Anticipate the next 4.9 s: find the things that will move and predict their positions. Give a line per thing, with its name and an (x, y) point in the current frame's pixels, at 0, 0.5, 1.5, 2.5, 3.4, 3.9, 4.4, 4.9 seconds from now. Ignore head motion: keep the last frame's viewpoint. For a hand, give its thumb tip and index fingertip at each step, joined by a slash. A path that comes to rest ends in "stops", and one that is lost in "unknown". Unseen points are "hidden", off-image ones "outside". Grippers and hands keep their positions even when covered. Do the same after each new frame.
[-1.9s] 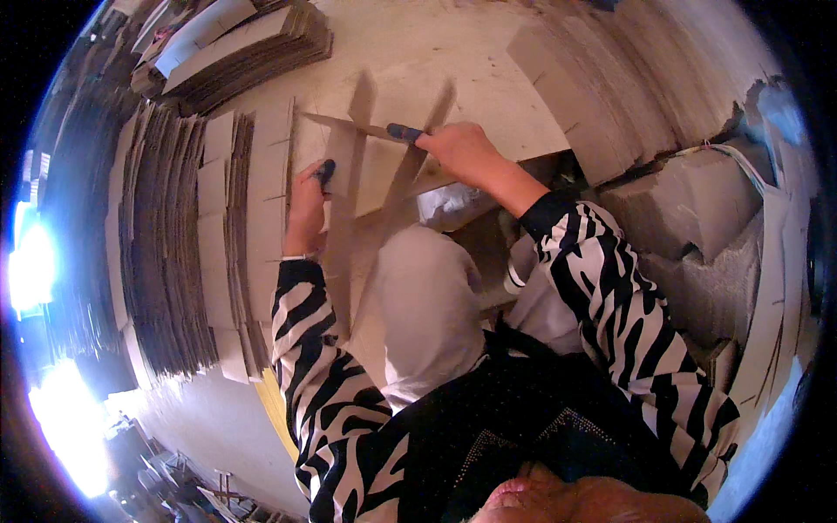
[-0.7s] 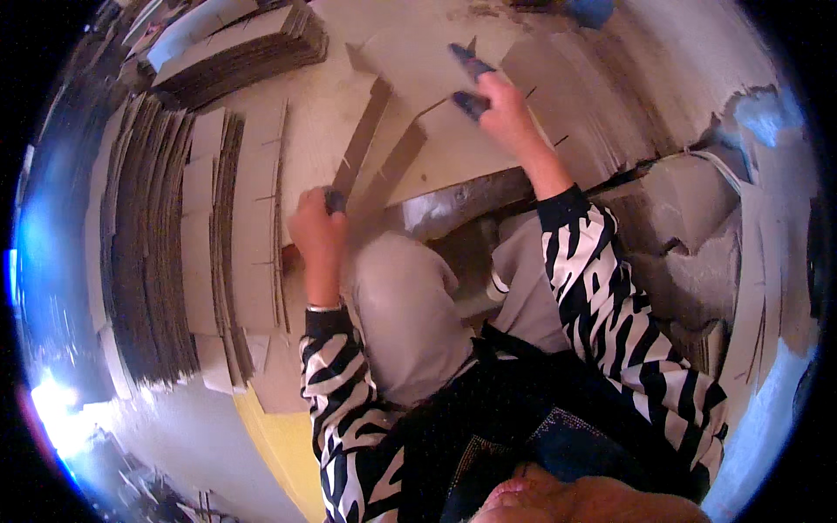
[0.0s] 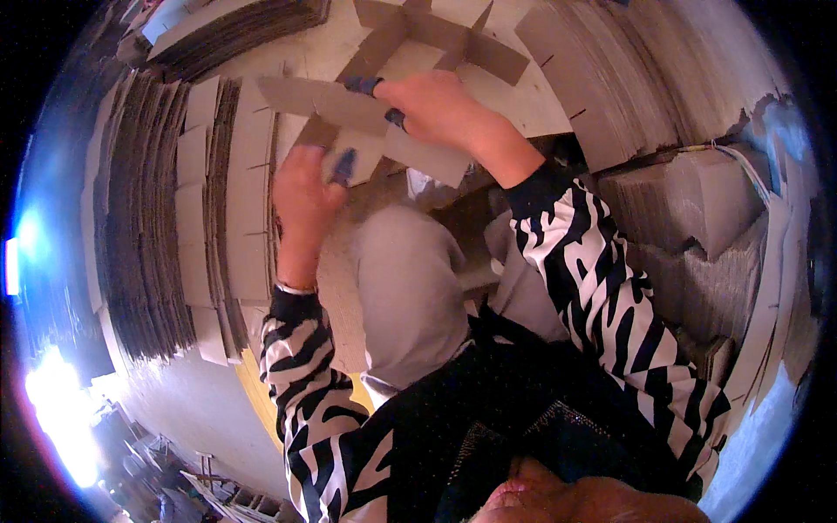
cardboard divider grid: (392, 65) (388, 85) (395, 99) (395, 105) (388, 109) (386, 108) (389, 106) (386, 101)
short slotted cardboard strip: (360, 115) (350, 117) (357, 164) (365, 176) (364, 169) (363, 168) (363, 171) (357, 170)
short slotted cardboard strip: hidden hidden (553, 57) (482, 40) (398, 65) (387, 74) (396, 83) (396, 91)
left hand: (330, 176)/(327, 160) (360, 184)/(361, 173) (335, 116)/(330, 103) (327, 139)/(326, 111) (323, 132)/(320, 116) stops
right hand: (408, 114)/(386, 98) (413, 135)/(392, 124) (586, 93)/(586, 73) (517, 27)/(522, 18) (464, 86)/(450, 69) (452, 100)/(435, 83) (457, 117)/(438, 100) (443, 111)/(435, 104)

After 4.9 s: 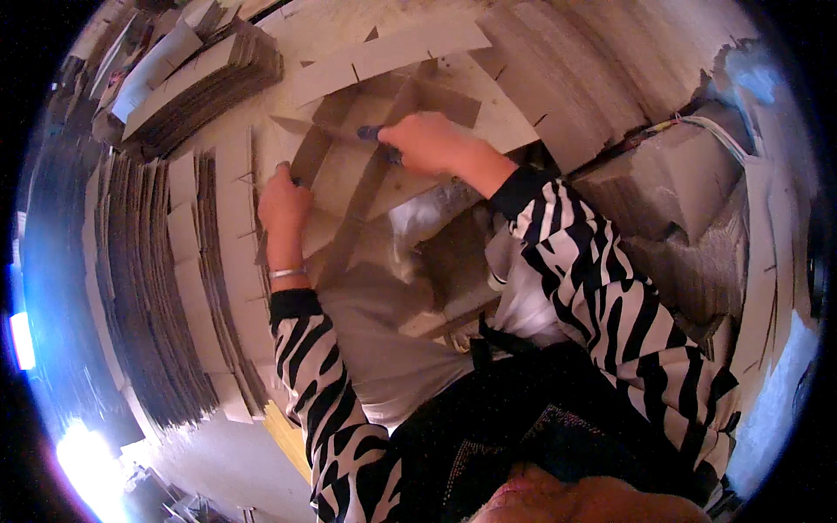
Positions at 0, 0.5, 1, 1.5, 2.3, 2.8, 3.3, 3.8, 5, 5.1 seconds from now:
cardboard divider grid: (348, 144) (356, 144) (355, 138) (353, 145) (251, 181) hidden hidden hidden hidden hidden
short slotted cardboard strip: (390, 55) (409, 54) (449, 30) (432, 32) (415, 90) (391, 108) (380, 114) (373, 119) (370, 145) (382, 139)
long slotted cardboard strip: hidden hidden hidden hidden hidden (245, 246) (258, 229) (234, 230) (396, 209) (408, 200)
left hand: (296, 185)/(286, 173) (291, 206)/(283, 203) (292, 204)/(285, 199) (289, 205)/(275, 197) (238, 216)/(227, 186) (219, 312)/(208, 298) (265, 202)/(248, 201) (236, 223)/(225, 217) (390, 179)/(387, 178) (385, 177)/(381, 176)
right hand: (401, 146)/(393, 140) (493, 76)/(488, 61) (482, 50)/(478, 51) (475, 53)/(471, 43) (472, 114)/(466, 89) (443, 138)/(435, 121) (432, 148)/(426, 137) (425, 144)/(423, 142) (454, 161)/(436, 152) (459, 159)/(440, 148)

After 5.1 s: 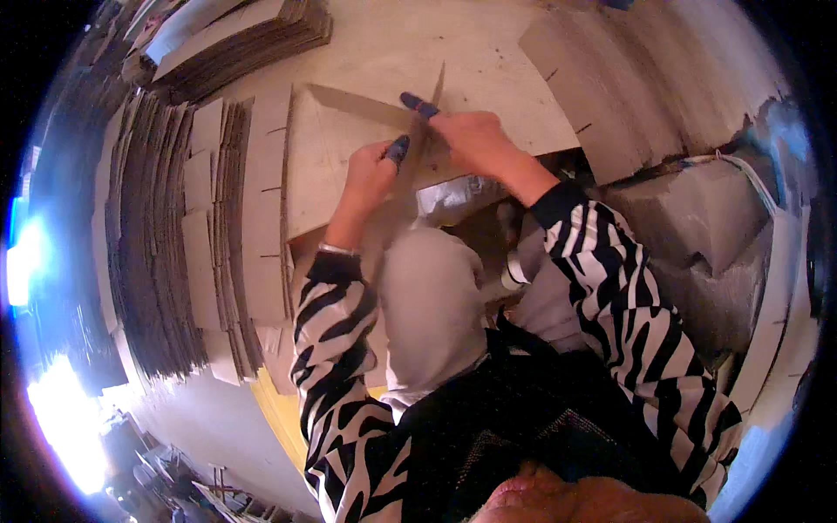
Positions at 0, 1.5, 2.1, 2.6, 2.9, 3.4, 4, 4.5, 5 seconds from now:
short slotted cardboard strip: (386, 112) (402, 84) (431, 83) (435, 65) (431, 57) (451, 38) (431, 36) (451, 43) (446, 41)
long slotted cardboard strip: (403, 177) (413, 153) (422, 146) (387, 169) (380, 194) (408, 154) (415, 121) (436, 115) (424, 120)
long slotted cardboard strip: (265, 203) (351, 143) (378, 138) (349, 157) (337, 176) (344, 144) (341, 108) (364, 107) (352, 109)
short slotted cardboard strip: hidden (562, 89) (564, 81) (388, 112) (358, 153) (376, 134) (356, 138) (376, 137) (369, 140)
left hand: (382, 150)/(379, 148) (321, 124)/(323, 113) (332, 269)/(332, 252) (336, 198)/(331, 182) (326, 198)/(319, 190) (372, 211)/(366, 199) (367, 200)/(366, 181) (334, 178)/(328, 161) (323, 161)/(319, 145)
right hand: (457, 143)/(440, 130) (457, 110)/(446, 96) (592, 113)/(596, 94) (446, 105)/(443, 81) (407, 140)/(394, 125) (415, 126)/(395, 114) (429, 156)/(409, 142) (450, 166)/(432, 158) (442, 167)/(423, 159)

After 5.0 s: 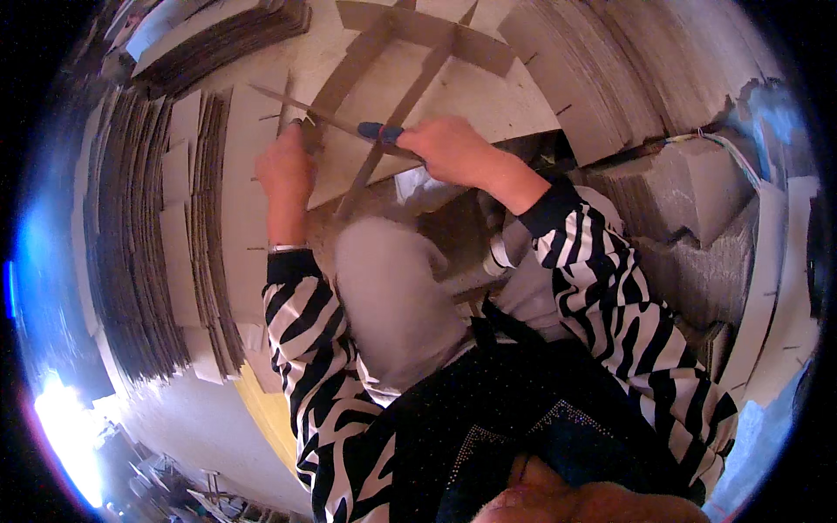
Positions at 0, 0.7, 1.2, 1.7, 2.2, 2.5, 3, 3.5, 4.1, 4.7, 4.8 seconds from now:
short slotted cardboard strip: (425, 29) (421, 35) (421, 36) (439, 57) (419, 45) (431, 56) (453, 49) (439, 51) (447, 44) stops
long slotted cardboard strip: (403, 109) (421, 101) (416, 113) (430, 124) (408, 148) (407, 145) (425, 142) (413, 141) (423, 140) stops
long slotted cardboard strip: (327, 98) (342, 98) (345, 93) (363, 98) (342, 115) (344, 112) (368, 99) (356, 105) (364, 101) stops
short slotted cardboard strip: (347, 127) (343, 128) (365, 140) (384, 182) (364, 181) (369, 180) (391, 163) (379, 166) (391, 159) stops
short slotted cardboard strip: hidden (563, 65) (563, 65) (570, 36) (416, 67) (409, 71) (441, 63) (429, 59) (429, 56) (413, 61) (420, 59)
left hand: (297, 154)/(292, 137) (304, 157)/(303, 147) (291, 155)/(280, 141) (341, 133)/(330, 112) (330, 136)/(325, 120) (329, 135)/(323, 120) (343, 127)/(336, 113) (340, 130)/(333, 121) (348, 129)/(343, 120) stops
right hand: (423, 155)/(403, 148) (368, 147)/(360, 140) (481, 70)/(487, 52) (593, 85)/(592, 70) (469, 84)/(456, 68) (460, 103)/(441, 88) (466, 112)/(453, 94) (463, 93)/(450, 79) (433, 69)/(424, 54) (422, 76)/(406, 67) (420, 75)/(405, 65)

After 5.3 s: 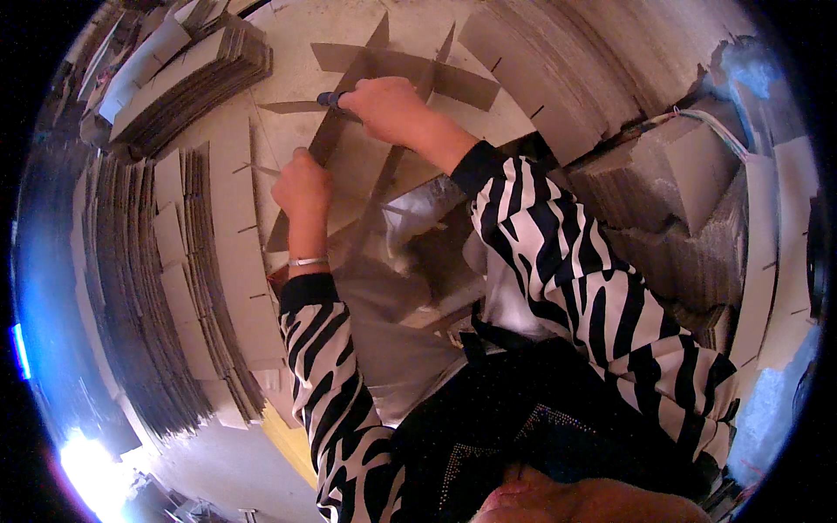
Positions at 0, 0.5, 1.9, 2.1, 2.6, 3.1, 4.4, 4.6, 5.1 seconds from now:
short slotted cardboard strip: hidden hidden (505, 75) (505, 75) (506, 26) (351, 112) (361, 103) (323, 123) (314, 139)
long slotted cardboard strip: hidden hidden (226, 250) (226, 250) (226, 250) (241, 236) (365, 172) (352, 190) (349, 188)
long slotted cardboard strip: hidden hidden hidden hidden hidden hidden (243, 223) (244, 222) (290, 199)
left hand: (312, 165)/(309, 164) (309, 169)/(305, 167) (170, 325)/(153, 293) (215, 325)/(199, 300) (211, 300)/(202, 279) (258, 199)/(242, 195) (262, 191)/(249, 184) (253, 202)/(245, 193) (272, 169)/(278, 168)
right hand: (368, 114)/(359, 107) (367, 115)/(358, 108) (408, 71)/(398, 70) (463, 69)/(465, 50) (545, 75)/(539, 47) (421, 132)/(408, 121) (408, 124)/(395, 113) (379, 145)/(363, 136) (381, 150)/(365, 145)

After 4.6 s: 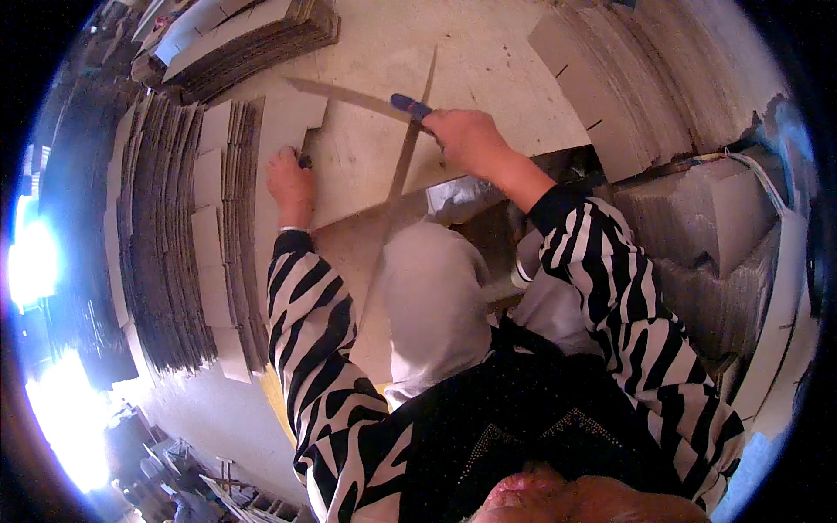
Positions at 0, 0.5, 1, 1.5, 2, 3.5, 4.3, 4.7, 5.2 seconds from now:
short slotted cardboard strip: (379, 106) (367, 121) (375, 100) (423, 87) (401, 47) (427, 41) (428, 41) (426, 44) (433, 40)
long slotted cardboard strip: (399, 180) (396, 177) (395, 168) (406, 155) (403, 138) (371, 181) (396, 172) (401, 154) (406, 159)
long slotted cardboard strip: (281, 190) (332, 175) (332, 158) (360, 145) (362, 131) (332, 163) (316, 164) (320, 156) (337, 130)
short slotted cardboard strip: hidden hidden (561, 95) (573, 78) (469, 54) (359, 136) (345, 151) (357, 145) (357, 152)
left hand: (294, 171)/(287, 160) (319, 142)/(325, 141) (316, 131)/(320, 129) (301, 256)/(308, 240) (340, 210)/(332, 193) (322, 183)/(314, 179) (381, 210)/(376, 195) (383, 212)/(380, 196) (322, 177)/(317, 161)
right hand: (435, 139)/(419, 126) (436, 144)/(420, 136) (446, 121)/(428, 108) (595, 110)/(607, 88) (501, 63)/(508, 41) (414, 112)/(393, 103) (424, 166)/(400, 153) (431, 170)/(406, 159) (438, 170)/(415, 162)

